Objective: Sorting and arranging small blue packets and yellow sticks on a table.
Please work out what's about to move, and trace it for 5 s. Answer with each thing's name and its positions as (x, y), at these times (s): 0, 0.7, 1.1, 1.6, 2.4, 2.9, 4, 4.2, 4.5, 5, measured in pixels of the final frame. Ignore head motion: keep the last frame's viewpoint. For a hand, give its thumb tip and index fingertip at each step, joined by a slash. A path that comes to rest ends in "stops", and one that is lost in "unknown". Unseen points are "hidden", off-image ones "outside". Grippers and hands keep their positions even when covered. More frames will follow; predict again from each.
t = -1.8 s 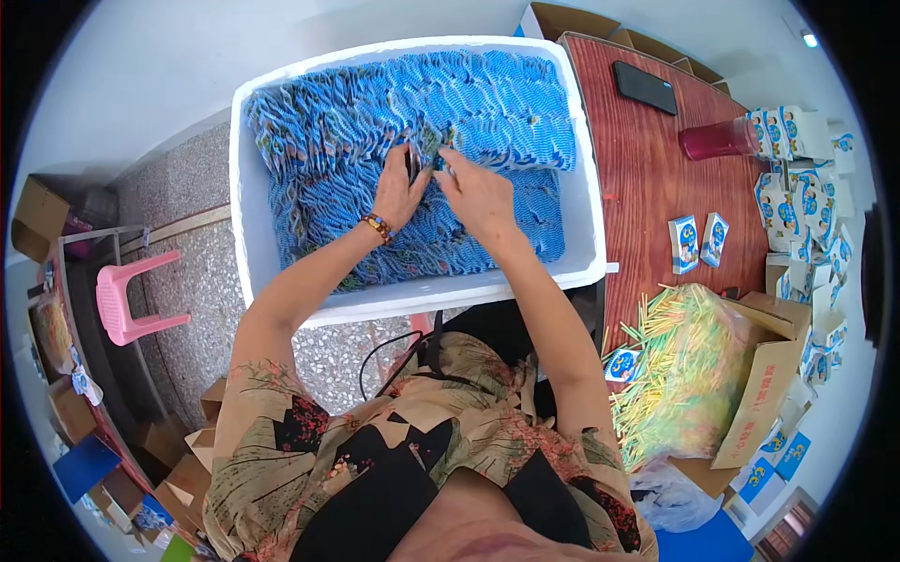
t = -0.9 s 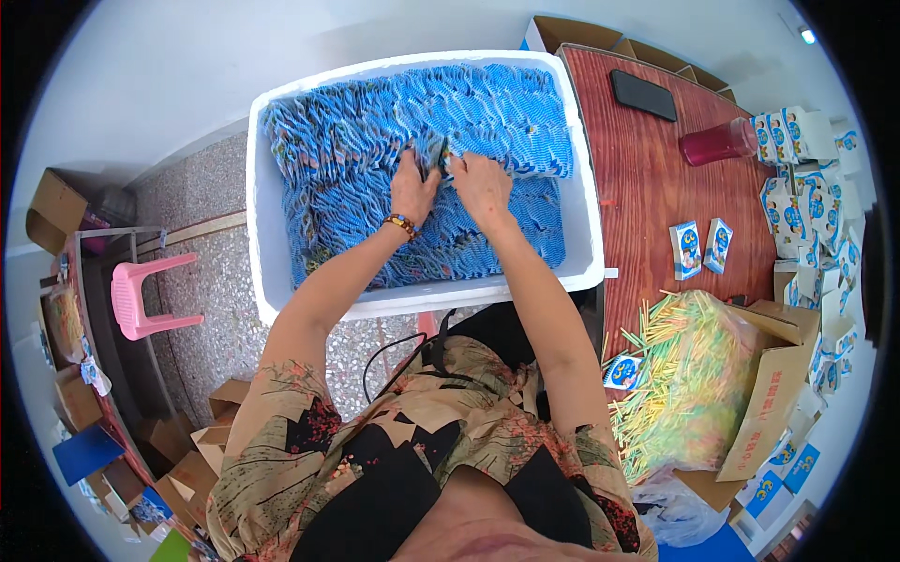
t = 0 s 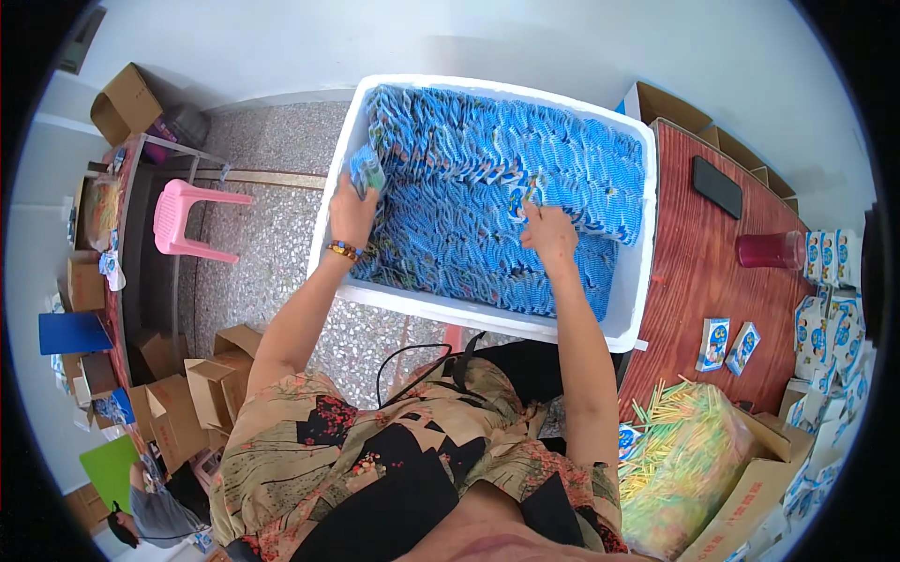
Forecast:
bunch of blue packets: (366, 170) (357, 150) (348, 155) (342, 149) (379, 136) (373, 150) hidden hidden hidden hidden
left hand: (371, 184)/(353, 177) (365, 157)/(350, 154) (357, 171)/(337, 166) (351, 163)/(332, 157) (386, 154)/(374, 139) (375, 167)/(352, 140) (374, 158)/(355, 135) (432, 188)/(429, 165) (514, 219)/(504, 196) (519, 209)/(505, 188)
right hand: (525, 205)/(528, 232) (518, 209)/(520, 228) (521, 214)/(521, 240) (380, 172)/(369, 157) (402, 164)/(396, 158) (402, 196)/(395, 174) (538, 259)/(537, 251) (529, 249)/(528, 236) (526, 215)/(527, 200) (549, 223)/(547, 219)

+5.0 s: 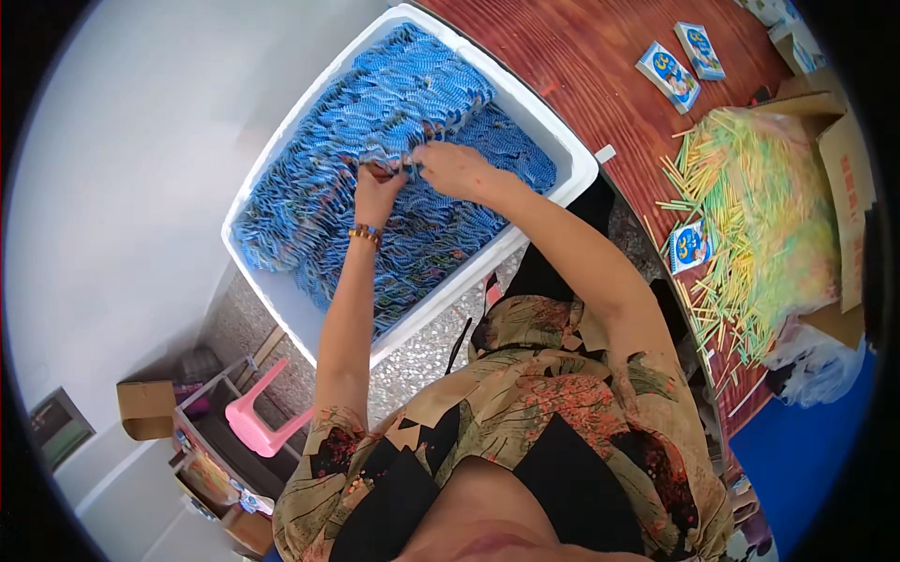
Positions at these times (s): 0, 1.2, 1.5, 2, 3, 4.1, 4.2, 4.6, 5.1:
stack of empty blue packets: (689, 246) (682, 241) (688, 243) (685, 201) (666, 206) stops
blue and white packet: hidden hidden hidden hidden (647, 178) (684, 262) (683, 263) (679, 261) (676, 267)
left hand: (405, 174)/(381, 174) (670, 222)/(663, 201) (680, 228)/(678, 203) (679, 180)/(670, 171) (648, 169)/(646, 162) (685, 249)/(689, 242) (683, 251)/(686, 244) (676, 243)/(681, 240) (673, 248)/(677, 251)
right hand: (422, 164)/(419, 161) (710, 278)/(712, 269) (721, 282)/(723, 273) (726, 292)/(728, 281) (690, 244)/(695, 234) (698, 267)/(697, 263) (696, 268)/(695, 262) (724, 277)/(717, 272) (709, 290)/(710, 275)

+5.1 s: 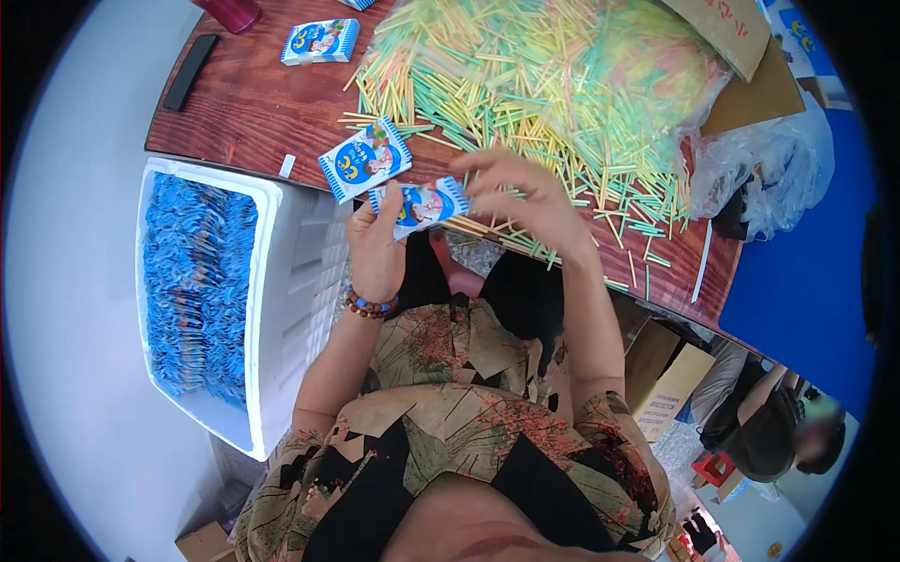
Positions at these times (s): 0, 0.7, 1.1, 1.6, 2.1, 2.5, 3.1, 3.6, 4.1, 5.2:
blue and white packet: (420, 205) (397, 204) (400, 202) (402, 204) (447, 164) (465, 161) (468, 159) (475, 157) (484, 139) (467, 107)
bunch of green and yellow sticks: hidden hidden (479, 87) (508, 87) (572, 124) (580, 133) (571, 136) (576, 134) (566, 122) (519, 120)
left hand: (397, 191)/(409, 189) (372, 198)/(380, 188) (374, 195)/(382, 184) (375, 196)/(381, 186) (407, 157)/(421, 148) (430, 148)/(449, 146) (431, 146)/(453, 143) (439, 145)/(459, 141) (453, 129)/(475, 124) (428, 107)/(461, 88)
right hand: (471, 200)/(465, 183) (474, 112)/(473, 100) (487, 105)/(491, 89) (491, 97)/(501, 94) (571, 117)/(551, 105) (564, 126)/(538, 112) (561, 125)/(546, 101) (575, 123)/(556, 97) (541, 117)/(525, 85) (491, 104)/(493, 82)

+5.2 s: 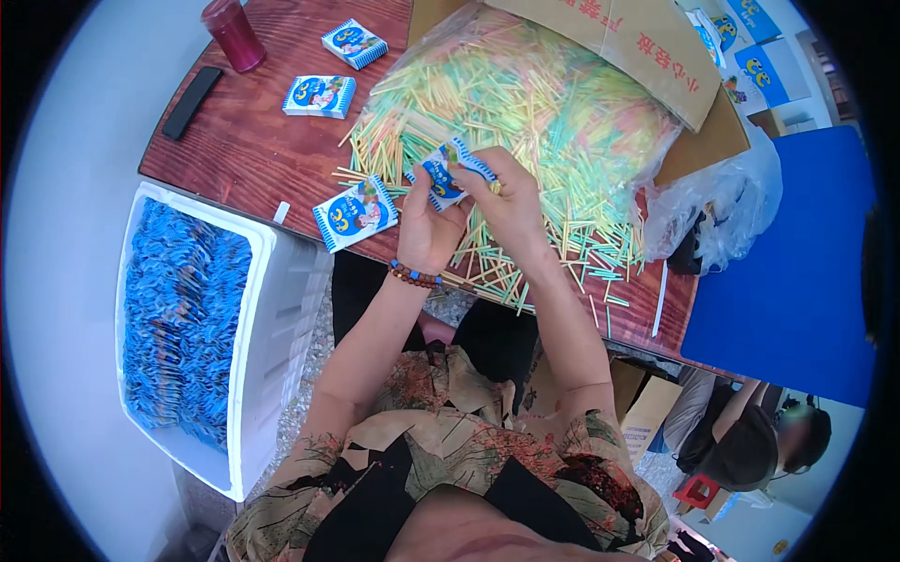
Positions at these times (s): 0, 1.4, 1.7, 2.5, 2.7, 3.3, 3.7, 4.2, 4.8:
blue and white packet: (450, 171) (310, 114) stops
blue and white packet: hidden (353, 202) (352, 191) (367, 206) (387, 223) (406, 240) (405, 238) (365, 237) (375, 236)
left hand: (416, 169)/(444, 153) (342, 203)/(326, 197) (329, 196)/(324, 191) (351, 199)/(353, 184) (370, 213)/(373, 197) (375, 225)/(381, 218) (368, 224)/(387, 216) (331, 239)/(347, 234) (340, 233)/(352, 226)
right hand: (471, 170)/(473, 150) (388, 204)/(386, 184) (395, 193)/(399, 168) (399, 201)/(399, 205) (412, 212)/(409, 206) (440, 230)/(436, 229) (421, 266)/(416, 242) (393, 163)/(413, 164) (396, 150)/(413, 144)

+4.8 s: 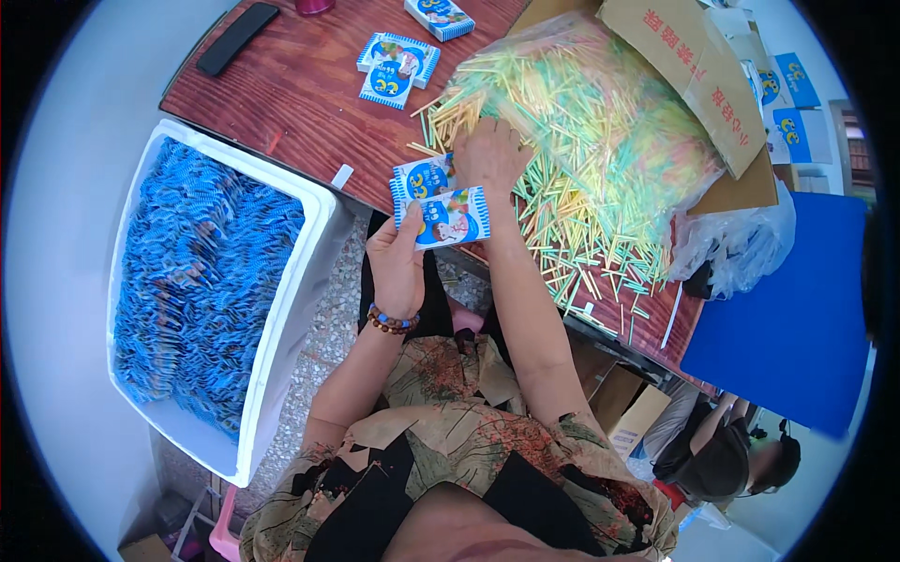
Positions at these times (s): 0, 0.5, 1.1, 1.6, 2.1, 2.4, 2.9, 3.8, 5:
blue and white packet: (449, 219) (437, 212) (512, 203) (519, 208) (528, 208) (523, 204) (533, 213) (551, 203) (543, 167)
bunch of yellow sticks: hidden (527, 134) (601, 182) (609, 193) (638, 207) (634, 207) (619, 207) (587, 204) hidden
left hand: (410, 210)/(424, 204) (398, 205)/(421, 201) (474, 190)/(487, 194) (485, 192)/(497, 202) (495, 191)/(508, 201) (491, 188)/(503, 200) (503, 196)/(517, 202) (506, 186)/(524, 186) (506, 166)/(520, 153)
right hand: (468, 133)/(485, 130) (518, 144)/(511, 142) (611, 169)/(603, 164) (632, 184)/(625, 177) (657, 204)/(651, 195) (657, 204)/(651, 194) (636, 199)/(622, 188) (596, 191)/(585, 170) (570, 175)/(568, 156)

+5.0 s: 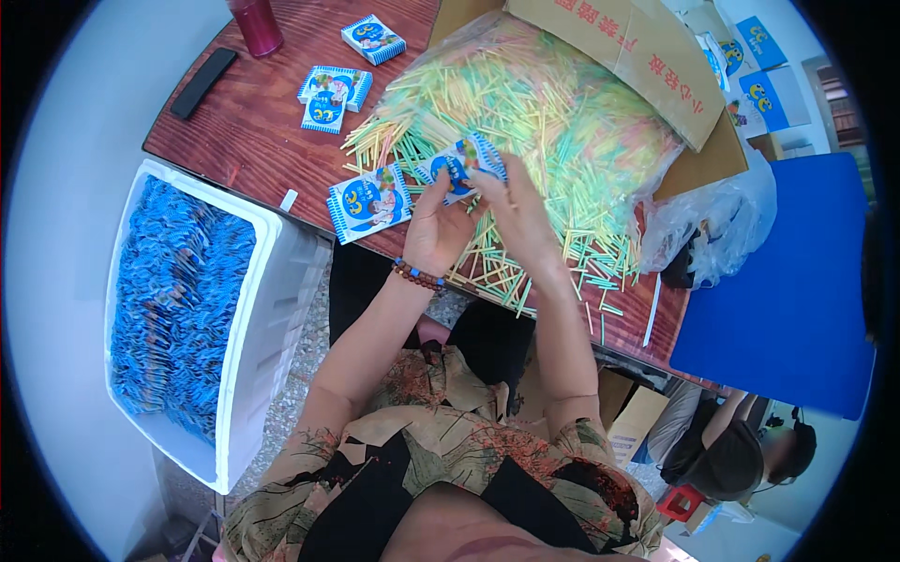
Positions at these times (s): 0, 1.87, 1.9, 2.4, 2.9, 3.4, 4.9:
blue and white packet: (463, 167) (321, 116) stops
blue and white packet: hidden (393, 211) (393, 217) (407, 248) (400, 239) (405, 236) (411, 250)
left hand: (433, 172)/(450, 159) (373, 203)/(374, 195) (375, 205)/(376, 197) (383, 234)/(387, 224) (371, 223)/(380, 216) (379, 222)/(387, 213) (379, 225)/(399, 228)
right hand: (489, 170)/(491, 153) (417, 200)/(414, 198) (420, 204)/(417, 202) (431, 240)/(433, 252) (460, 230)/(455, 228) (449, 252)/(458, 229) (430, 274)/(430, 258)

